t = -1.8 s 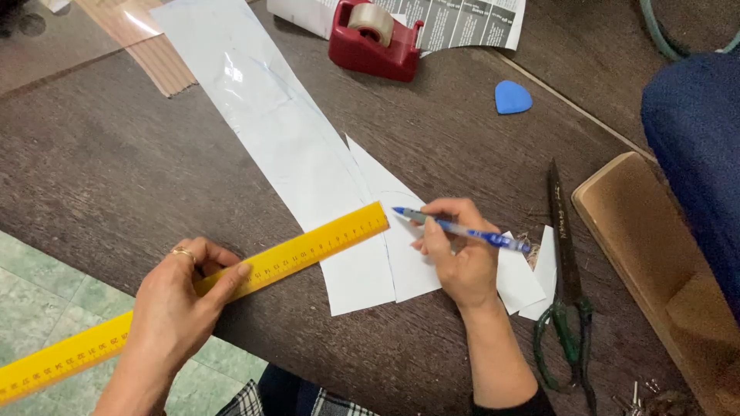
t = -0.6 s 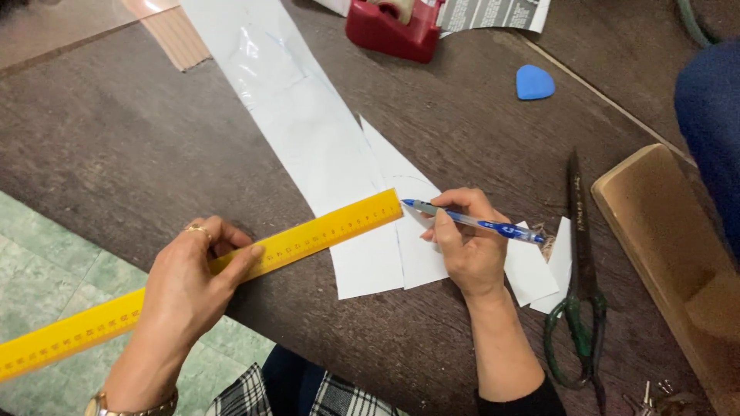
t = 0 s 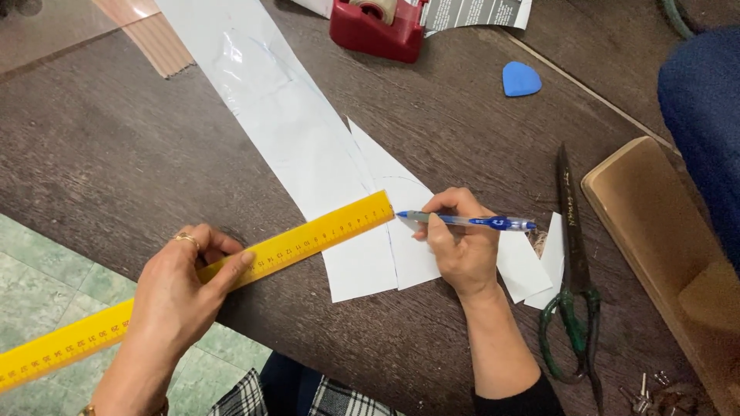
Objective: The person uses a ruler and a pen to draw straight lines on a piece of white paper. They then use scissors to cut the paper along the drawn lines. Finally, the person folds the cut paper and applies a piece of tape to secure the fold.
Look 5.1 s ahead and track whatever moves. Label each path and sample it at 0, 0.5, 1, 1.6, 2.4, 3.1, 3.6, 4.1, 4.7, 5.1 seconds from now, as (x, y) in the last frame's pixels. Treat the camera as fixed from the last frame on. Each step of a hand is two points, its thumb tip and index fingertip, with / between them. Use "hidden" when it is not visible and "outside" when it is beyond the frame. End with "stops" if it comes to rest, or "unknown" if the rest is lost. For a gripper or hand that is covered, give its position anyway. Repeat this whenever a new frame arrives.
blue ballpoint pen: (466, 221) (469, 219) (467, 220) (468, 223) (475, 256) (473, 257) (476, 258) stops
left hand: (247, 256)/(236, 263) (249, 258)/(236, 264) (250, 258)/(237, 264) (248, 262)/(237, 265) (257, 273)/(245, 268) (259, 272)/(246, 266) (257, 267)/(247, 273) (259, 275)/(247, 280) stops
right hand: (433, 212)/(426, 210) (435, 214)/(429, 214) (434, 215)/(428, 213) (433, 216)/(427, 216) (440, 244)/(436, 239) (441, 246)/(436, 240) (442, 246)/(439, 240) (445, 247)/(440, 243) stops

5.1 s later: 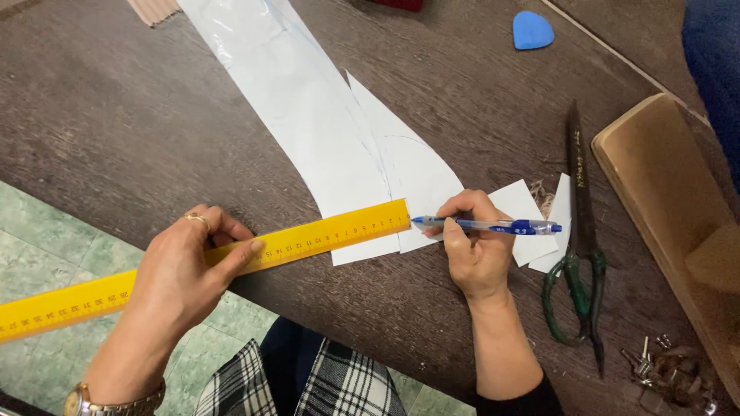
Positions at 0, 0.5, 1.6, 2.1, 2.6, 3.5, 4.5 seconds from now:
yellow ruler: (123, 290) (124, 295) (128, 296) (126, 293) (121, 299) (127, 298) (38, 94)
blue ballpoint pen: (486, 225) (496, 246) (491, 245) (495, 244) (494, 243) (491, 245) (506, 251)
left hand: (257, 244)/(244, 251) (257, 253)/(245, 253) (259, 254)/(247, 255) (255, 257)/(246, 262) (258, 257)/(246, 262) (260, 258)/(249, 261) outside
right hand: (447, 217)/(441, 214) (457, 235)/(451, 230) (450, 232)/(445, 226) (453, 232)/(448, 228) (452, 234)/(446, 231) (453, 238)/(447, 240) (482, 231)/(484, 212)

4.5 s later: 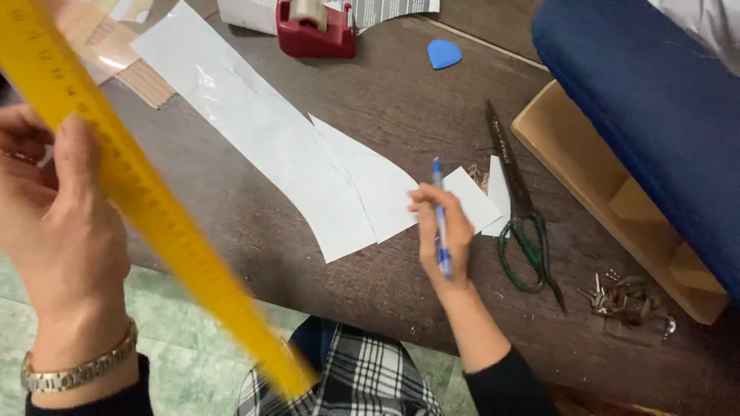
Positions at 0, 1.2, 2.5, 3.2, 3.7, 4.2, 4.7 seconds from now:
yellow ruler: (121, 168) (463, 106) (380, 82) (273, 200) (257, 190) (249, 184) (247, 182)
blue ballpoint pen: (441, 218) (552, 245) (457, 249) (332, 187) (326, 166) (342, 147) (346, 142)
long white paper pattern piece: (283, 144) (270, 186) (275, 162) (387, 254) (376, 252) stops
left hand: (69, 122)/(63, 120) (325, 160)/(313, 153) (233, 171)/(226, 179) (374, 275)/(378, 298) (254, 209)/(251, 184) (268, 197)/(269, 171) (265, 193)/(269, 166)
right hand: (421, 207)/(420, 193) (507, 243)/(536, 205) (418, 242)/(447, 209) (335, 186)/(307, 175) (310, 184)/(303, 151) (317, 166)/(326, 124) (322, 162)/(332, 118)

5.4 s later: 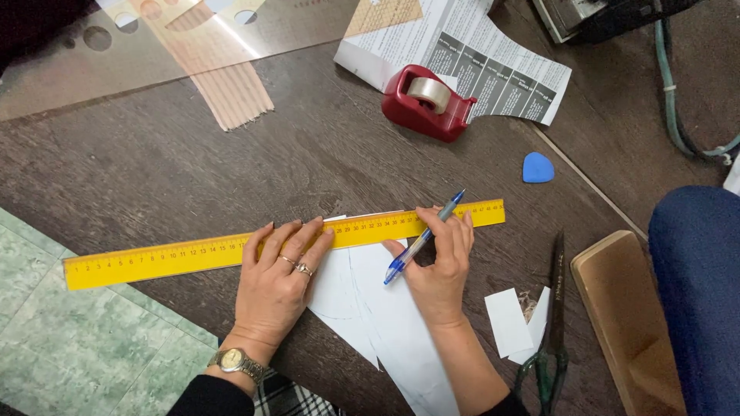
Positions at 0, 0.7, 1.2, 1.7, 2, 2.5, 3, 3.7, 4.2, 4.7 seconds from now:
blue ballpoint pen: (424, 237) (425, 237) (425, 237) (425, 236) (425, 236) (426, 236) (425, 236) (425, 236) (424, 236) (435, 224)
right hand: (386, 243)/(419, 212) (388, 243)/(419, 213) (388, 243)/(419, 213) (389, 243)/(420, 212) (389, 242)/(420, 211) (389, 241)/(420, 211) (389, 242)/(420, 212) (389, 241)/(418, 213) (389, 242)/(419, 212) (402, 209)/(389, 198)

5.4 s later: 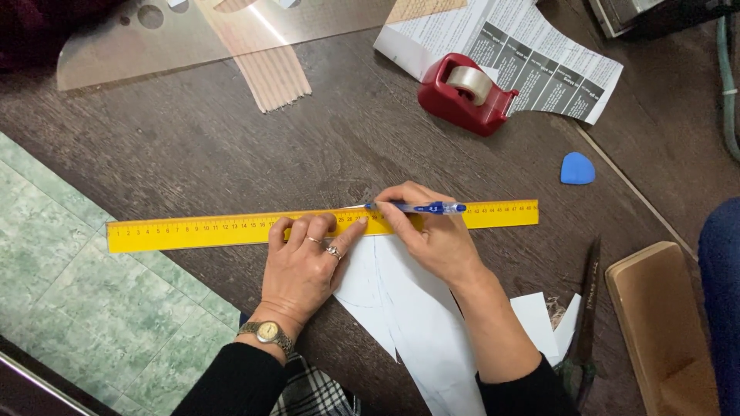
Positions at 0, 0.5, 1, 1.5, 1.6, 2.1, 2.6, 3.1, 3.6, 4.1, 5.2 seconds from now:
yellow ruler: (330, 224) (329, 224) (331, 223) (335, 220) (333, 224) (285, 173) (255, 107) (339, 131) stops
blue ballpoint pen: (416, 208) (402, 205) (447, 206) (485, 334) (473, 341) (455, 324) outside (474, 345) (538, 230) (537, 213) (537, 213)
long white paper pattern piece: (419, 327) (419, 327) (419, 327) (419, 327) (419, 327) (399, 325) (451, 352) (377, 249) (320, 226) (349, 260) (349, 260)
large green-handled scissors: (582, 341) (582, 341) (582, 341) (582, 341) (582, 341) (582, 341) (582, 341) (582, 341) (582, 341) (569, 351) outside
left hand: (344, 246)/(363, 222) (345, 246)/(362, 222) (343, 247)/(362, 222) (337, 247)/(356, 230) (334, 250)/(344, 219) (285, 180)/(264, 171) (248, 86)/(238, 57) (336, 278)/(337, 264) (261, 206)/(271, 181) (282, 228)/(298, 185) (472, 282)/(507, 255)
right hand: (381, 203)/(375, 201) (371, 202)/(366, 202) (412, 200)/(407, 203) (459, 324)/(472, 303) (438, 339)/(466, 316) (412, 333)/(446, 318) (515, 394)/(537, 404) (465, 334)/(482, 335) (549, 253)/(556, 221) (566, 410)/(594, 386) outside

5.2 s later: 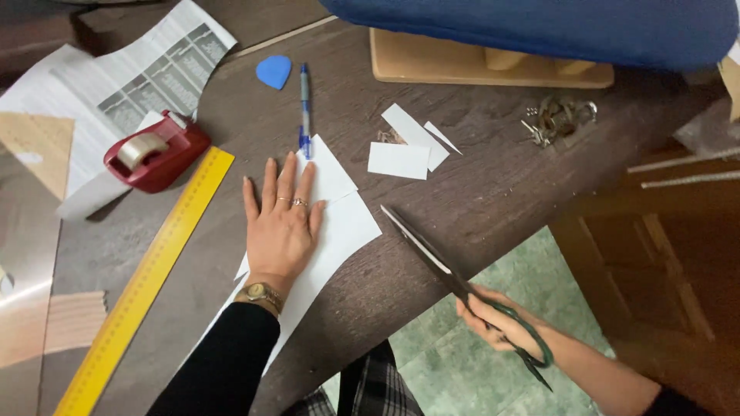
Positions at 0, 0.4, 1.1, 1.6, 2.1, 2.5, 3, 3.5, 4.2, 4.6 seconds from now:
large green-handled scissors: (460, 287) (456, 331) (452, 326) (401, 298) (394, 280) (393, 277) (395, 275) (393, 275) (417, 269) (448, 239)
left hand: (323, 202)/(311, 163) (320, 213)/(331, 186) (361, 218)/(364, 222) (343, 225)/(351, 209) (310, 205)/(313, 185) (310, 204)/(312, 186) (310, 203)/(312, 186) (310, 204)/(312, 186) (311, 207)/(313, 192) (316, 232)/(324, 215)
right hand: (467, 299)/(459, 314) (486, 319)/(445, 357) (472, 327)/(435, 347) (401, 298)/(385, 325) (389, 279)/(379, 307) (384, 274)/(385, 304) (386, 273)/(389, 302) (381, 272)/(390, 305) (417, 269)/(407, 299) (455, 244)/(453, 268)

